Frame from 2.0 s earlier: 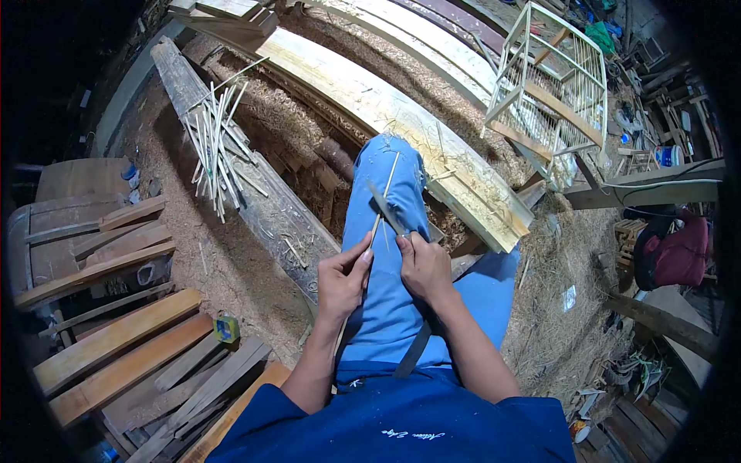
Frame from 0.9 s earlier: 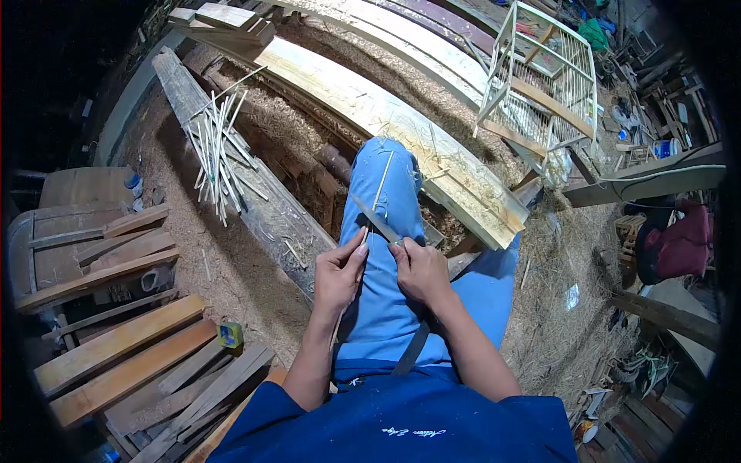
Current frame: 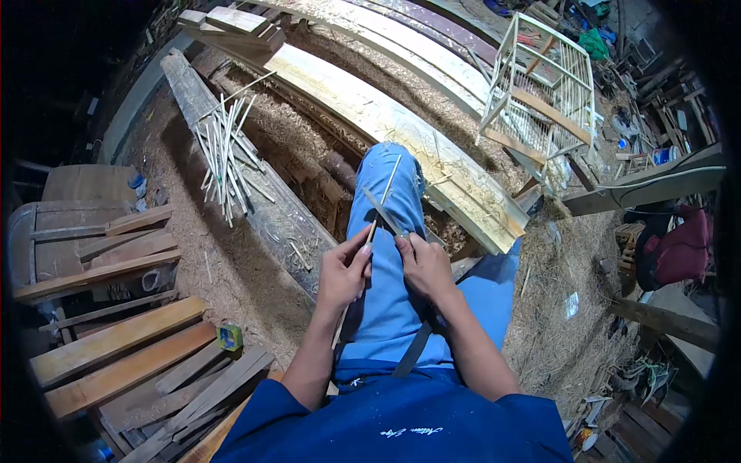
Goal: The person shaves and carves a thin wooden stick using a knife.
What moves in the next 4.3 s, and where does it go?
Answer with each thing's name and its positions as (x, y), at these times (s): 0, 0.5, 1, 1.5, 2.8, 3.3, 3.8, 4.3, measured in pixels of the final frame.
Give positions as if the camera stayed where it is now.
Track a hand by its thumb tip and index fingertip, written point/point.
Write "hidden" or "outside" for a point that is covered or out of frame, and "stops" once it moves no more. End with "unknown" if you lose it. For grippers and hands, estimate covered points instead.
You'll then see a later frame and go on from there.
thin wooden stick: (370, 240) (374, 233) (370, 240) (370, 264) (366, 262) (372, 246) (363, 281) (372, 238)
left hand: (370, 247)/(372, 229) (376, 236)/(376, 221) (371, 251)/(369, 233) (369, 280)/(367, 261) (365, 280)/(362, 264) (372, 262)/(368, 245) (364, 289)/(361, 273) (374, 246)/(372, 232)
right hand: (400, 239)/(412, 251) (393, 223)/(407, 238) (383, 234)/(401, 245) (392, 224)/(409, 237) (388, 231)/(405, 244) (389, 235)/(405, 246) (391, 227)/(407, 240) (389, 236)/(406, 248)

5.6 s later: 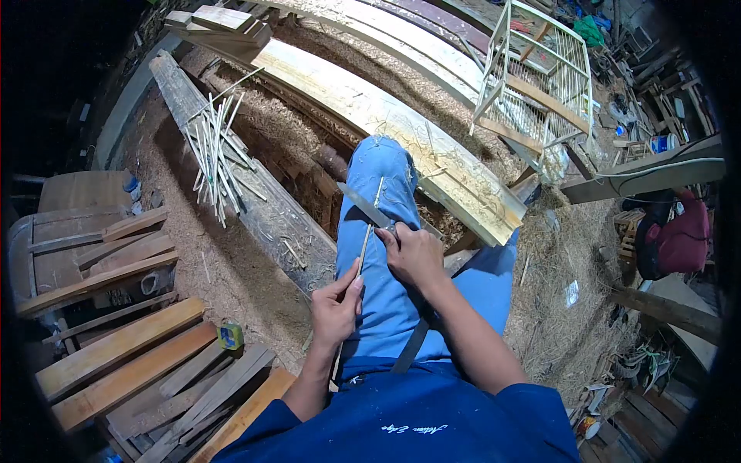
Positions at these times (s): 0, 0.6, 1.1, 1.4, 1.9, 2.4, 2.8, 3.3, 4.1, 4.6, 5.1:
thin wooden stick: (359, 265) (360, 249) (357, 264) (353, 284) (352, 286) (361, 239) (356, 252) (352, 272) (361, 264) (360, 244) (349, 292)
left hand: (361, 281)/(359, 261) (361, 258)/(363, 242) (354, 278)/(356, 260) (351, 299)/(354, 281) (352, 296)/(353, 276) (364, 243)/(363, 229) (358, 262)/(361, 243) (353, 285)/(354, 265) (360, 279)/(360, 258) (365, 248)/(363, 233) (351, 305)/(352, 287)

